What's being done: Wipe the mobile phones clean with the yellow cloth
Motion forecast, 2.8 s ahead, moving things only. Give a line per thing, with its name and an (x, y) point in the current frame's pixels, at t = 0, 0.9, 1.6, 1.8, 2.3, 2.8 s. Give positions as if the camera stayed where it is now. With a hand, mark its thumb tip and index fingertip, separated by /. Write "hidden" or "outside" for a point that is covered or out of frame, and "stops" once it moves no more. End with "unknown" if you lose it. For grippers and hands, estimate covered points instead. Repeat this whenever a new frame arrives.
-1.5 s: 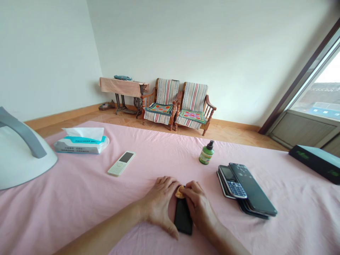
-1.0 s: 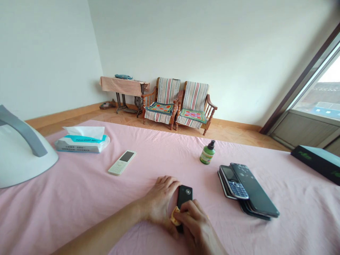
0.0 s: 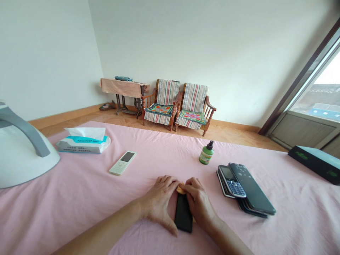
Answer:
yellow cloth: (181, 189) (195, 216) (199, 211) (195, 202) (191, 209) (206, 216)
black keypad phone: (184, 210) (185, 207) (181, 195) (181, 197) (177, 191) (182, 198)
left hand: (178, 242)/(184, 188) (183, 234)/(185, 185) (176, 208)/(183, 204) (174, 209)/(183, 205) (172, 197)/(178, 178) (176, 213)/(178, 177)
right hand: (186, 190)/(178, 193) (199, 214)/(193, 218) (196, 188)/(192, 189) (195, 182)/(190, 182) (194, 208)/(186, 210) (210, 213)/(202, 215)

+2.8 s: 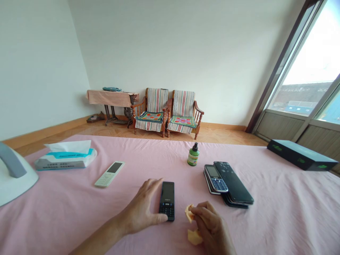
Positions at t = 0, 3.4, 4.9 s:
yellow cloth: (191, 216) (199, 211) (173, 185)
black keypad phone: (167, 201) (216, 177) (216, 177)
white keypad phone: (109, 174) (173, 202) (171, 198)
left hand: (164, 218)/(165, 181) (174, 236)/(170, 180) (173, 225)/(170, 188)
right hand: (194, 212)/(188, 215) (202, 209)/(197, 207) (177, 187)/(172, 194)

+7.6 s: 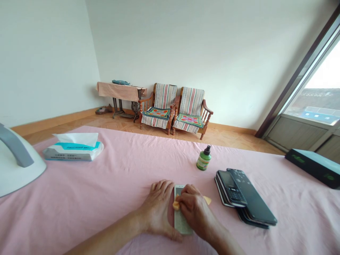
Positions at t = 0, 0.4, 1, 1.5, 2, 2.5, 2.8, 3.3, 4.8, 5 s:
yellow cloth: (176, 205) (178, 206) (177, 200) (176, 191) (181, 192) (175, 191) (184, 191) (187, 206) (184, 210) (177, 209)
right hand: (182, 201)/(176, 206) (182, 198)/(176, 205) (182, 198)/(176, 205) (183, 191)/(177, 197) (184, 191)/(178, 197) (183, 191)/(176, 196) (191, 192)/(184, 197) (195, 209)/(187, 215) (191, 210)/(182, 214) (185, 208)/(176, 214)

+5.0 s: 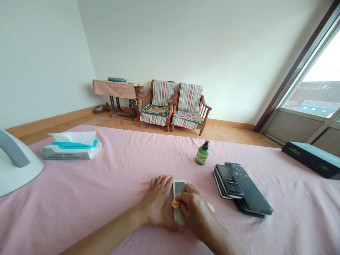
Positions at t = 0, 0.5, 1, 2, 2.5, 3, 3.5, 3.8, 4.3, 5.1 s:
yellow cloth: (176, 203) (178, 199) (177, 191) (182, 183) (186, 206) (180, 208) (180, 205) (181, 207) (192, 208) (185, 206)
left hand: (180, 228)/(179, 187) (180, 232)/(179, 188) (180, 230)/(178, 186) (181, 231)/(179, 181) (179, 232)/(178, 182) (178, 230)/(179, 184) (178, 230)/(178, 183) (178, 229)/(178, 183) (178, 233)/(178, 181) (180, 230)/(178, 179)
right hand: (184, 202)/(175, 207) (186, 199)/(177, 205) (186, 195)/(176, 197) (188, 186)/(180, 190) (194, 210)/(188, 218) (187, 209)/(182, 217) (186, 207)/(179, 213) (186, 207)/(179, 214) (197, 208)/(193, 216) (194, 208)/(186, 214)

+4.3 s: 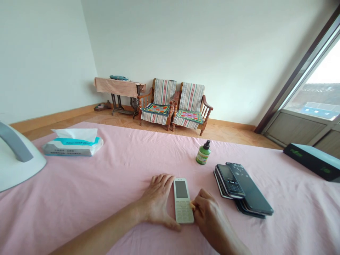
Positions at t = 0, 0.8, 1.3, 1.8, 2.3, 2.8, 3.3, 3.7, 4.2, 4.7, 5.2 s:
yellow cloth: (192, 206) (186, 205) (190, 210) (190, 208) (189, 209) (188, 211) (183, 205) (182, 199) (182, 205) (183, 210) (180, 213)
right hand: (198, 207)/(193, 214) (195, 207)/(187, 212) (194, 206)/(188, 214) (196, 205)/(190, 214) (197, 207)/(189, 212) (193, 211)/(186, 218) (189, 205)/(183, 212) (190, 202)/(182, 208) (186, 202)/(180, 210) (187, 204)/(182, 215) (188, 211)/(178, 219)

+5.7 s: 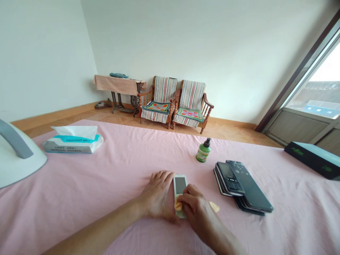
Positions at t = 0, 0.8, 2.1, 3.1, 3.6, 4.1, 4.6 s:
yellow cloth: (178, 205) (187, 199) (186, 203) (186, 190) (192, 195) (189, 207) (182, 205)
right hand: (185, 203)/(177, 211) (193, 198)/(186, 203) (192, 204)/(184, 207) (190, 192)/(183, 198) (188, 181)/(182, 184) (194, 205)/(188, 214) (185, 205)/(181, 216)

